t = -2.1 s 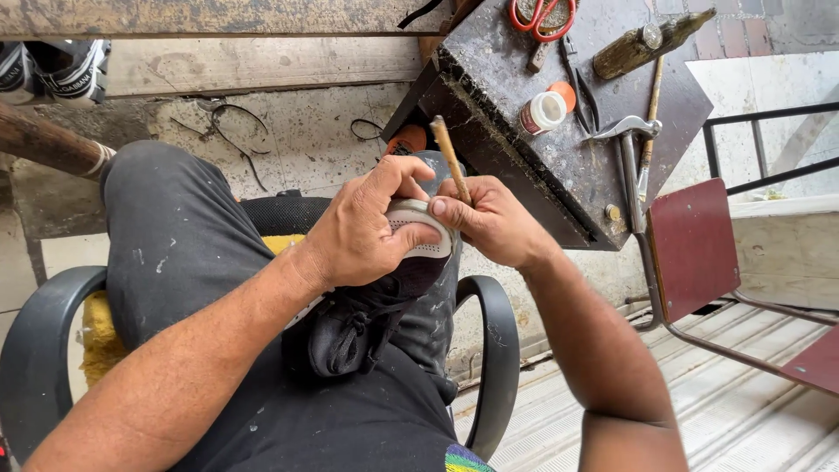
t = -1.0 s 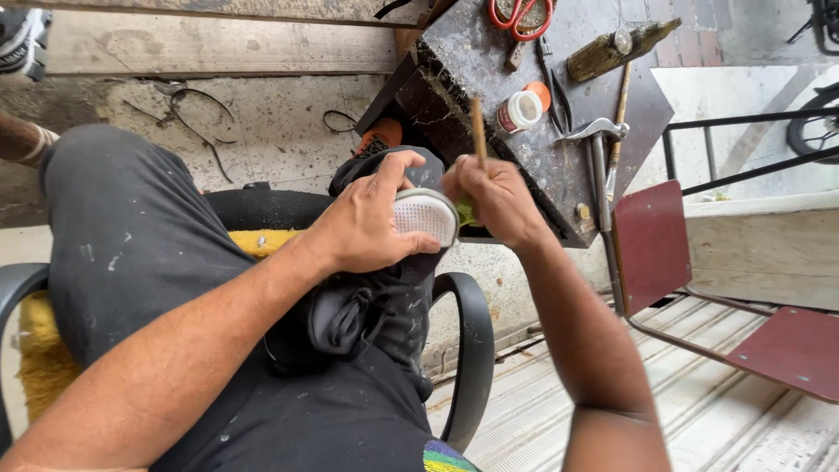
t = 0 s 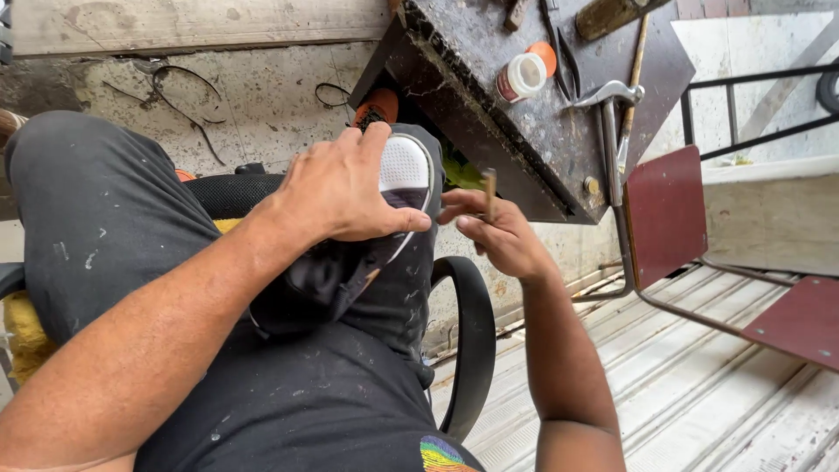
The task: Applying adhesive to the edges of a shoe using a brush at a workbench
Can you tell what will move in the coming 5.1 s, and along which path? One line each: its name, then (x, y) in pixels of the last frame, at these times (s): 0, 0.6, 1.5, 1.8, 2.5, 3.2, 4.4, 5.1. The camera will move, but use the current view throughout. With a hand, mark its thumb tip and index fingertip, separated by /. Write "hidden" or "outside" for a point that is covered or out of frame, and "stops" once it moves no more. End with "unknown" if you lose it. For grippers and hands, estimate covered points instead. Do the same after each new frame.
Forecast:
black and white sneaker: (351, 256) (349, 247) (368, 222) (369, 222) (374, 221) (366, 226) stops
wooden-handled glue brush: (489, 206) (573, 201) (586, 64) (625, 69) (549, 179) (509, 184) (504, 195) (513, 189)
left hand: (428, 216)/(386, 135) (407, 208)/(372, 148) (412, 164)/(370, 108) (413, 165)/(370, 108) (409, 165)/(373, 114) (401, 159)/(374, 117) (398, 163)/(376, 124) (403, 166)/(375, 123)
right hand: (463, 221)/(448, 200) (542, 174)/(507, 190) (550, 69)/(550, 58) (573, 64)/(582, 59) (512, 159)/(515, 152) (442, 162)/(443, 166) (438, 169)/(439, 178) (445, 172)/(449, 179)

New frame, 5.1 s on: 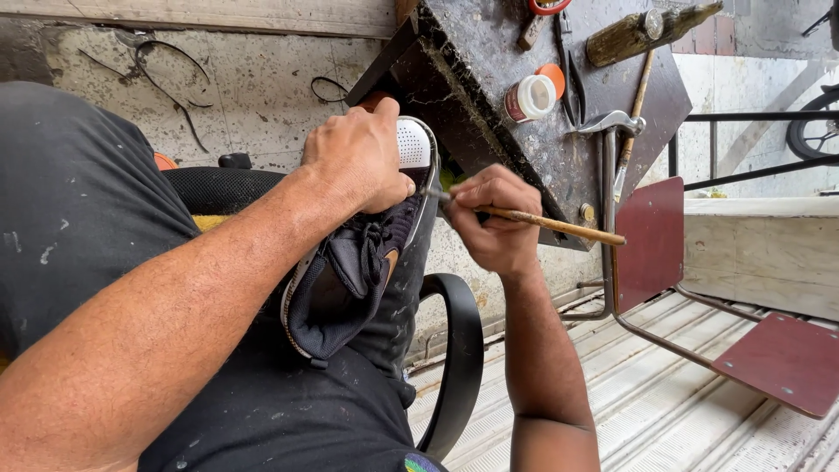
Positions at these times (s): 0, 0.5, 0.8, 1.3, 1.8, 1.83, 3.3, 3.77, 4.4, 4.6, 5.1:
black and white sneaker: (362, 241) (363, 244) (354, 253) (341, 256) (342, 255) (343, 255) (370, 213) (376, 215) (380, 223) (379, 223) (350, 245)
wooden-handled glue brush: (522, 216) (525, 212) (662, 171) (628, 111) (620, 98) (628, 102) (530, 198) (518, 210) (486, 252) (513, 236) (598, 227)
left hand: (407, 179)/(382, 132) (411, 192)/(378, 130) (399, 229)/(367, 122) (378, 233)/(358, 136) (381, 223)/(355, 114) (382, 221)/(355, 113) (379, 177)/(396, 54) (388, 178)/(407, 60) (397, 181)/(410, 69) (401, 166)/(400, 76) (391, 245)/(370, 107)
right hand: (453, 191)/(457, 199) (460, 223)/(470, 224) (582, 153)/(600, 163) (583, 108)/(587, 96) (577, 90)/(584, 84) (583, 92)/(591, 87) (461, 173)/(469, 183) (461, 173)/(464, 183) (439, 220)/(435, 229) (450, 236)/(457, 243) (542, 201)/(557, 202)

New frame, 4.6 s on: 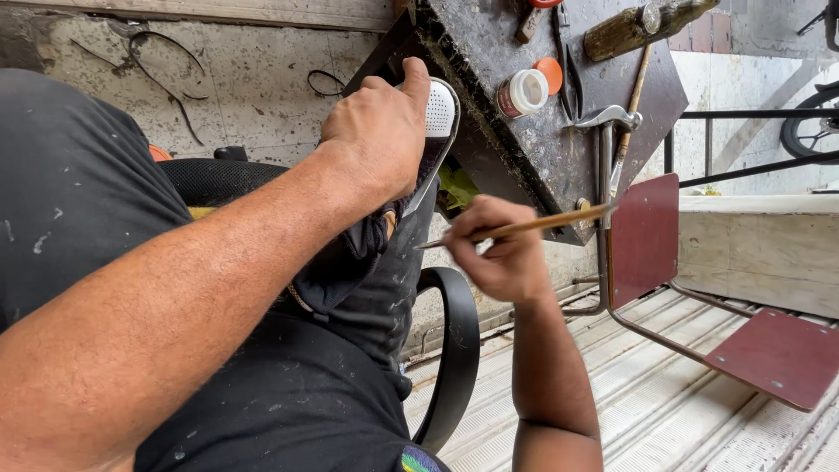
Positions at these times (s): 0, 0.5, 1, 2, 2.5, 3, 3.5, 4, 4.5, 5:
black and white sneaker: (380, 214) (352, 235) (332, 249) (388, 166) (381, 172) (391, 174) (390, 179) (392, 182) (392, 183) (392, 189)
wooden-handled glue brush: (514, 227) (598, 220) (624, 126) (602, 95) (618, 90) (604, 148) (515, 208) (531, 214) (512, 228) (505, 223)
left hand: (403, 157)/(403, 67) (393, 235)/(373, 96) (358, 255)/(344, 158) (412, 161)/(401, 53) (405, 164)/(388, 59) (401, 128)/(405, 72) (398, 154)/(412, 64) (401, 146)/(412, 65) (400, 142)/(412, 66) (404, 139)/(413, 65)
right hand: (452, 226)/(459, 233) (543, 193)/(557, 194) (578, 112)/(587, 109) (569, 85)/(573, 84) (575, 75)/(582, 74) (596, 121)/(591, 134) (452, 195)/(460, 198) (473, 179)/(478, 188) (450, 191)/(459, 198) (440, 202)/(442, 210)

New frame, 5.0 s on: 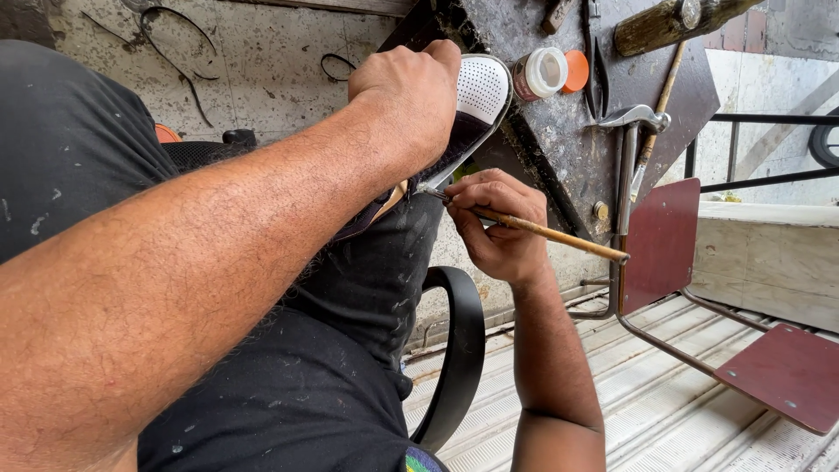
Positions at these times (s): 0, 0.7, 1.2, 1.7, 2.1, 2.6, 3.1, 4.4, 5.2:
black and white sneaker: (404, 181) (396, 161) (398, 156) (411, 177) (413, 168) (410, 169) (410, 170) (400, 152) (413, 173)
wooden-handled glue brush: (523, 224) (525, 203) (543, 206) (556, 223) (549, 229) (551, 225) (549, 227) (535, 203) (512, 243)
left hand: (420, 129)/(433, 50) (436, 116)/(444, 59) (439, 123)/(446, 61) (428, 128)/(438, 55) (416, 144)/(434, 57) (415, 148)/(436, 59) (416, 149)/(436, 56) (440, 118)/(451, 63) (432, 119)/(437, 53)
right hand: (454, 198)/(457, 207) (452, 186)/(461, 195) (474, 193)/(472, 200) (497, 177)/(497, 184) (494, 187)/(499, 194) (478, 195)/(486, 203) (476, 195)/(483, 203) (456, 198)/(464, 207) (488, 187)/(481, 193)

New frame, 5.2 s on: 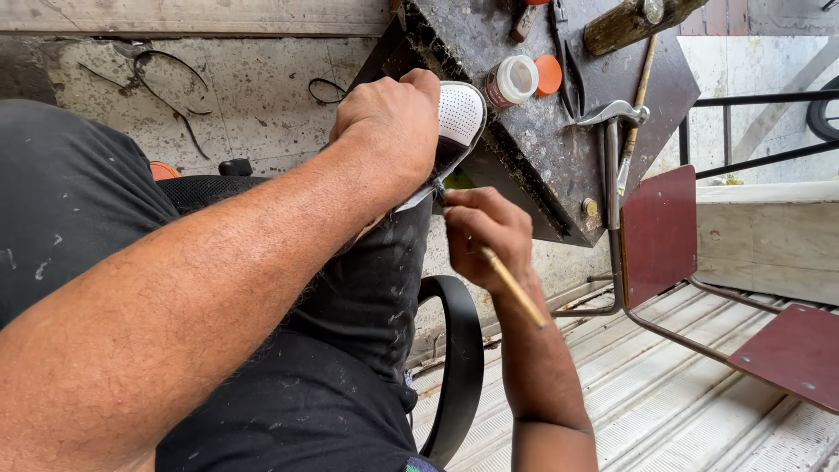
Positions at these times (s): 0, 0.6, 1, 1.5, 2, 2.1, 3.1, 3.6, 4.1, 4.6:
black and white sneaker: (393, 194) (391, 194) (390, 192) (362, 283) (349, 291) (351, 292) (359, 320) (380, 320) (387, 326) (393, 345)
wooden-handled glue brush: (489, 256) (497, 235) (519, 259) (456, 232) (433, 255) (433, 257) (461, 249) (484, 224) (514, 211) (528, 201)
left hand: (405, 142)/(404, 78) (404, 160)/(401, 78) (396, 161)/(398, 83) (388, 264)/(351, 191) (375, 256)/(339, 194) (373, 256)/(336, 194) (412, 260)/(384, 189) (446, 267)/(412, 207) (438, 240)/(426, 181) (462, 261)/(446, 206)
right hand: (460, 204)/(455, 209) (466, 191)/(460, 197) (451, 243)/(451, 252) (440, 251)/(408, 253) (411, 261)/(381, 251) (410, 261)/(382, 252) (432, 251)/(407, 255) (452, 227)/(445, 265) (462, 220)/(430, 209) (462, 226)/(454, 242)

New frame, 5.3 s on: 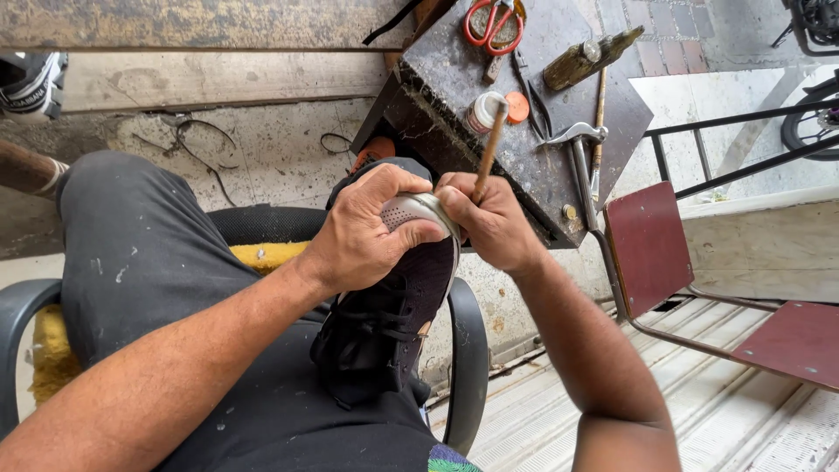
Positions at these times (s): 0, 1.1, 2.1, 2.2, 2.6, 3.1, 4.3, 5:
black and white sneaker: (391, 299) (391, 312) (396, 304) (397, 305) (401, 304) (400, 304) (411, 326) (379, 282)
wooden-handled glue brush: (484, 173) (470, 219) (558, 340) (560, 340) (548, 329) (480, 212) (438, 216) (475, 225)
left hand: (441, 227)/(425, 194) (436, 242)/(437, 222) (435, 252)/(435, 222) (438, 255)/(437, 224) (442, 261)/(438, 221) (441, 252)/(437, 208) (475, 272)/(451, 226) (394, 216)/(375, 171)
right hand: (435, 195)/(443, 222) (438, 218)/(427, 230) (491, 332)/(481, 342) (492, 331)/(482, 340) (489, 320)/(482, 330) (458, 220)/(435, 216) (432, 227)/(470, 245) (438, 237)/(420, 215)

